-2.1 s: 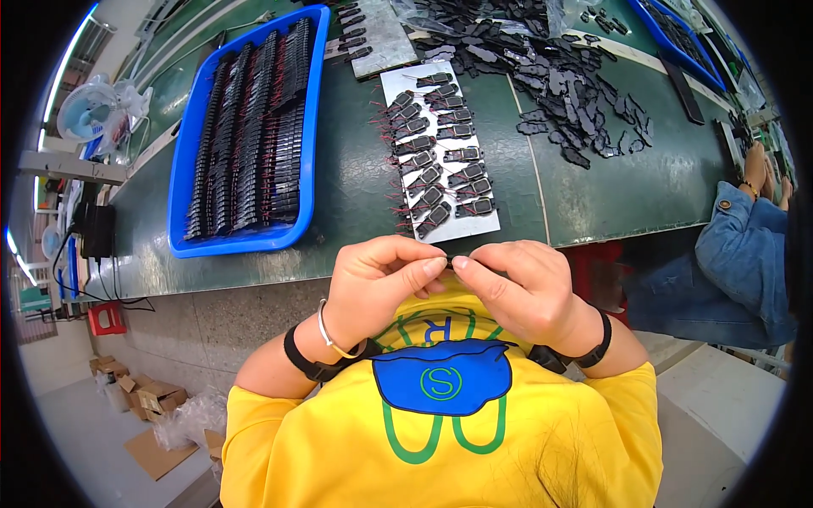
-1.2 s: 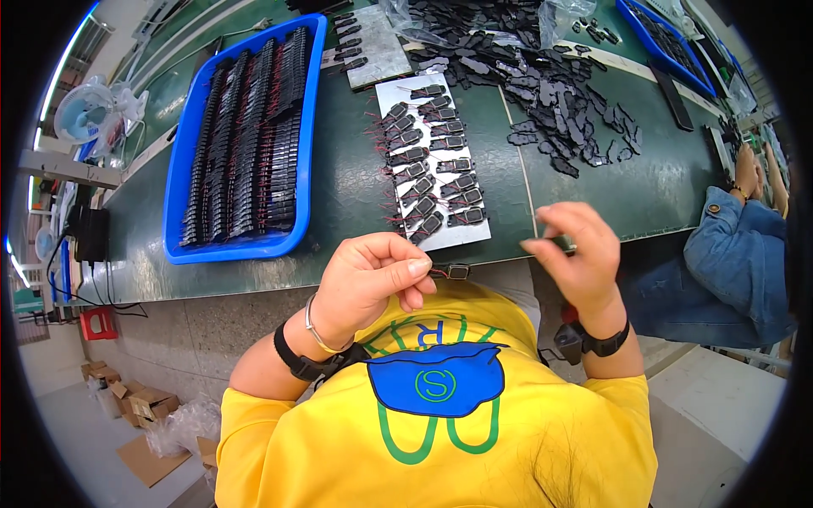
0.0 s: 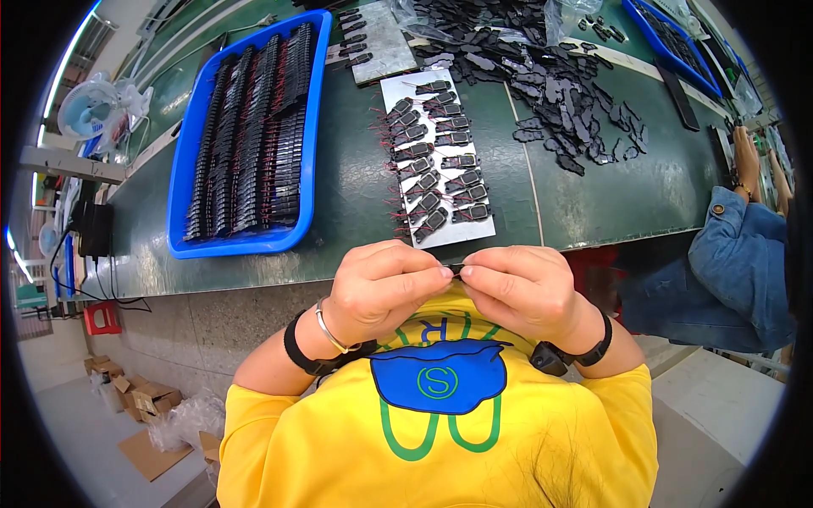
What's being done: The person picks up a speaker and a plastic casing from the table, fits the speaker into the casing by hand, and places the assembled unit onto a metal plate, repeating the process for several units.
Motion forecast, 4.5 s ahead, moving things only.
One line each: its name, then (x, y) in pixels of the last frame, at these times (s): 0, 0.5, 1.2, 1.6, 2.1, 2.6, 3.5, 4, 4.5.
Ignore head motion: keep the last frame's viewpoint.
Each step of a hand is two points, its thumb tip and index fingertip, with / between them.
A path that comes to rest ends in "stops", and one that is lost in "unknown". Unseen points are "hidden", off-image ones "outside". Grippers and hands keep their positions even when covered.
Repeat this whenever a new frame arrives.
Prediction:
small black speaker unit with red wires: (456, 271) (454, 266) (454, 265) (447, 274) (444, 284) (448, 281) (449, 260) (443, 264) (444, 266)
flat black plastic casing cover: (570, 165) (570, 165) (570, 165) (570, 165) (556, 164) (575, 192) (488, 267) (449, 261) (448, 262)
left hand: (438, 285)/(448, 276) (439, 280)/(442, 260) (433, 260)/(439, 260) (415, 262)/(420, 265) (408, 271)/(413, 273) (412, 269)/(417, 269) (416, 247)/(423, 252) (418, 252)/(427, 253) (419, 256)/(428, 256)
right hand: (474, 282)/(471, 272) (475, 281)/(473, 270) (476, 278)/(471, 269) (541, 228)/(552, 202) (558, 169)/(555, 148) (573, 202)/(575, 182) (501, 270)/(499, 249) (464, 276)/(462, 255) (466, 276)/(464, 255)

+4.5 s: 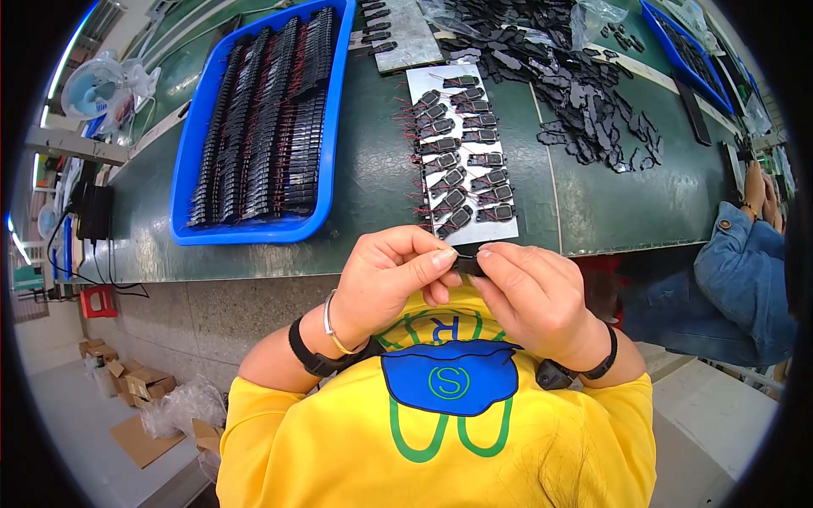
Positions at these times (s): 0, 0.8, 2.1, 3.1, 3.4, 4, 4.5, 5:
small black speaker unit with red wires: (466, 265) (457, 269) (459, 285) (300, 97) (306, 97) (311, 98) hidden hidden
small black speaker unit with red wires: (497, 213) (497, 213) (497, 213) (497, 213) (497, 213) (497, 213) (497, 218) (506, 255)
flat black plastic casing cover: (471, 262) (460, 267) (460, 285) (300, 97) (306, 97) (311, 98) hidden hidden
left hand: (440, 254)/(449, 255) (441, 284)/(441, 270) (439, 296)/(448, 277) (296, 106)/(294, 98) (300, 104)/(296, 95) (289, 104)/(294, 90) (423, 322)/(433, 305) (474, 280)/(480, 265)
right hand: (486, 277)/(489, 256) (479, 279)/(480, 263) (467, 291)/(474, 277) (551, 214)/(555, 211) (548, 216)/(554, 213) (546, 218)/(551, 214) (508, 231)/(513, 213) (512, 265)/(529, 250)

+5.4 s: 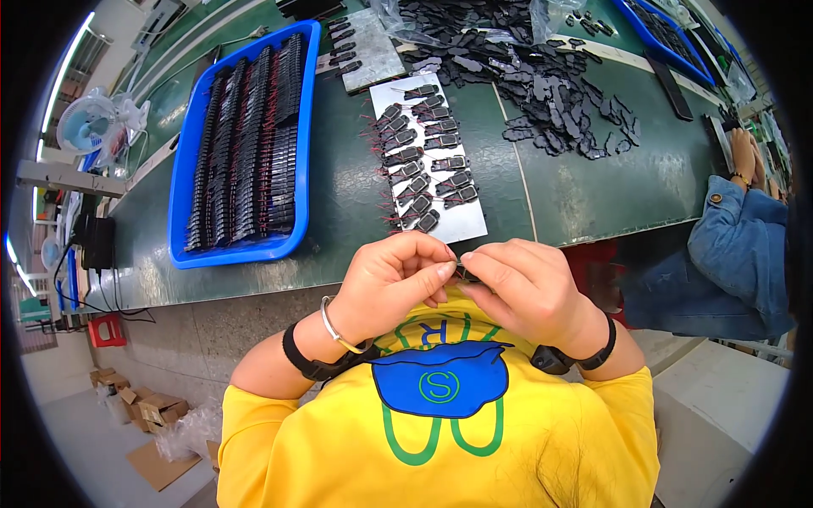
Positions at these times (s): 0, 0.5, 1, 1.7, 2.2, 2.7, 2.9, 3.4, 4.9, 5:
small black speaker unit with red wires: (464, 271) (466, 273) (459, 271) (460, 274) (456, 275) (446, 300) (449, 303) (448, 308) (449, 273) (449, 273)
flat black plastic casing cover: (518, 135) (518, 135) (518, 135) (518, 135) (518, 135) (508, 173) (550, 189) (582, 197) (454, 270) (454, 271)
left hand: (445, 272)/(452, 256) (444, 279)/(452, 266) (440, 290)/(443, 270) (441, 270)/(449, 271) (418, 265)/(428, 267) (411, 287)/(416, 291) (414, 290)/(419, 292) (413, 296)/(421, 296) (426, 265)/(437, 269) (426, 265)/(437, 270)
right hand: (469, 284)/(475, 259) (474, 282)/(474, 262) (481, 283)/(472, 273) (481, 283)/(477, 273) (544, 166)/(552, 140) (515, 184)/(524, 175) (539, 205)/(546, 195) (589, 203)/(596, 187) (477, 282)/(472, 263) (476, 282)/(472, 263)

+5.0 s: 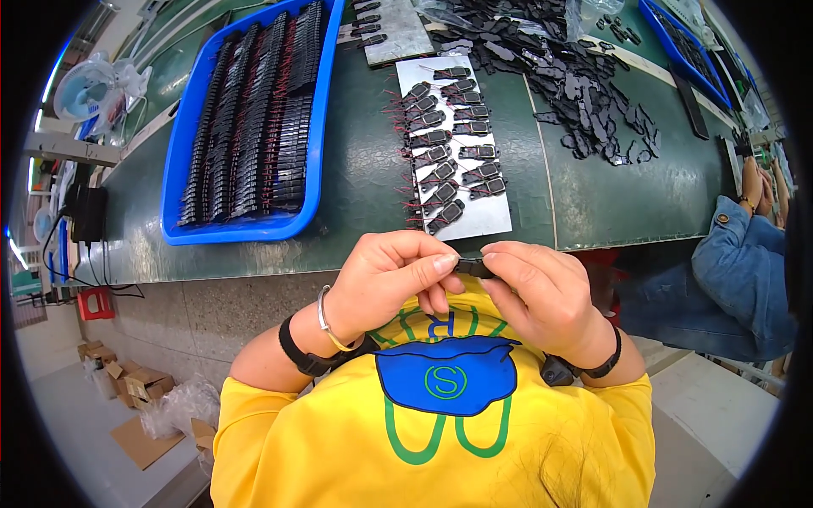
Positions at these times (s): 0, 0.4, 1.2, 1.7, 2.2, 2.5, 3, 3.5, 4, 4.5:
small black speaker unit with red wires: (469, 268) (464, 269) (462, 281) (467, 283) (457, 288) (379, 229) (303, 99) hidden hidden hidden
small black speaker unit with red wires: (446, 216) (446, 216) (446, 216) (446, 216) (446, 216) (446, 216) (446, 216) (446, 216) (469, 248) (459, 252)
flat black plastic casing cover: (478, 267) (467, 267) (466, 281) (471, 285) (458, 292) (375, 231) (302, 98) hidden hidden hidden
left hand: (444, 258)/(454, 263) (452, 280)/(453, 270) (446, 295)/(451, 275) (441, 293)/(450, 277) (435, 295)/(442, 283) (364, 233)/(364, 216) (294, 106)/(291, 100) (305, 155)/(293, 135) (412, 301)/(412, 284) (449, 270)/(448, 248)
right hand: (495, 279)/(496, 260) (486, 276)/(488, 261) (475, 290)/(483, 275) (471, 293)/(477, 276) (468, 300)/(469, 277) (479, 289)/(480, 257) (539, 225)/(545, 216) (487, 242)/(489, 217) (486, 251)/(478, 234) (474, 270)/(471, 250)

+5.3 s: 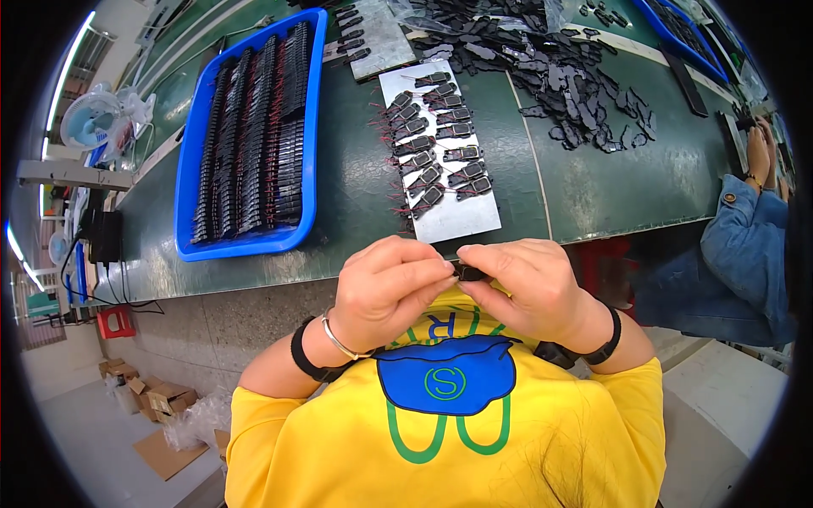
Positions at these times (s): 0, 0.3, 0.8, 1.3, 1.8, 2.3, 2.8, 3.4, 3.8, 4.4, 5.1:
small black speaker unit with red wires: (466, 271) (456, 269) (455, 258) (459, 258) (469, 273) (449, 283) (446, 285) (453, 277) (459, 260) (452, 268) (451, 278)
flat black plastic casing cover: hidden hidden hidden hidden hidden (568, 138) (570, 179) (578, 188) (511, 266) (463, 267) (453, 275)
flat black plastic casing cover: hidden hidden hidden hidden hidden (554, 132) (536, 158) stops
left hand: (443, 277)/(446, 263) (438, 279)/(442, 268) (435, 258)/(447, 254) (444, 254)/(451, 255) (432, 259)/(439, 268) (413, 267)/(420, 274) (412, 268)/(418, 274) (418, 262)/(426, 269) (427, 253)/(435, 259) (430, 260)/(442, 264) (438, 295)/(444, 280)
right hand: (470, 282)/(469, 254) (471, 281)/(467, 260) (483, 275)/(472, 254) (485, 275)/(476, 251) (497, 260)/(502, 239) (564, 146)/(574, 133) (582, 177)/(584, 171) (583, 193)/(585, 175) (521, 272)/(523, 247) (477, 279)/(477, 259) (477, 284)/(474, 269)

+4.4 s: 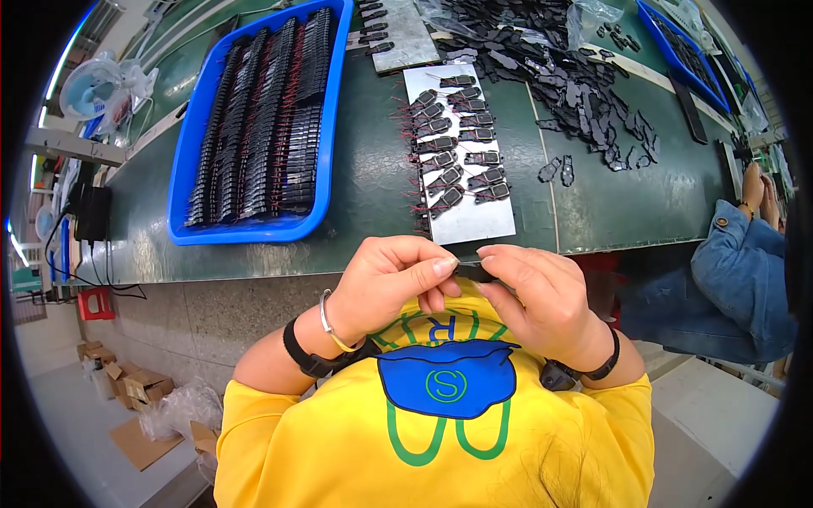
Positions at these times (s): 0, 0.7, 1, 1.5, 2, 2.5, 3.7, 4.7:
small black speaker unit with red wires: (466, 271) (465, 280) (467, 284) (466, 288) (463, 292) (460, 283) (453, 261) (457, 274)
flat black plastic casing cover: (476, 271) (466, 278) (468, 282) (466, 286) (463, 290) (460, 282) (453, 260) (457, 272)
left hand: (443, 261)/(453, 266) (450, 297)/(456, 282) (445, 295)/(444, 282) (449, 298)/(445, 283) (448, 299)/(444, 287) (447, 296)/(448, 278) (448, 267)/(456, 247) (447, 285)/(452, 259)
right hand: (488, 283)/(494, 263) (488, 287)/(490, 272) (484, 293)/(489, 264) (476, 300)/(479, 280) (472, 302)/(476, 285) (479, 291)/(483, 281) (480, 277)/(479, 268) (474, 285)/(480, 275)

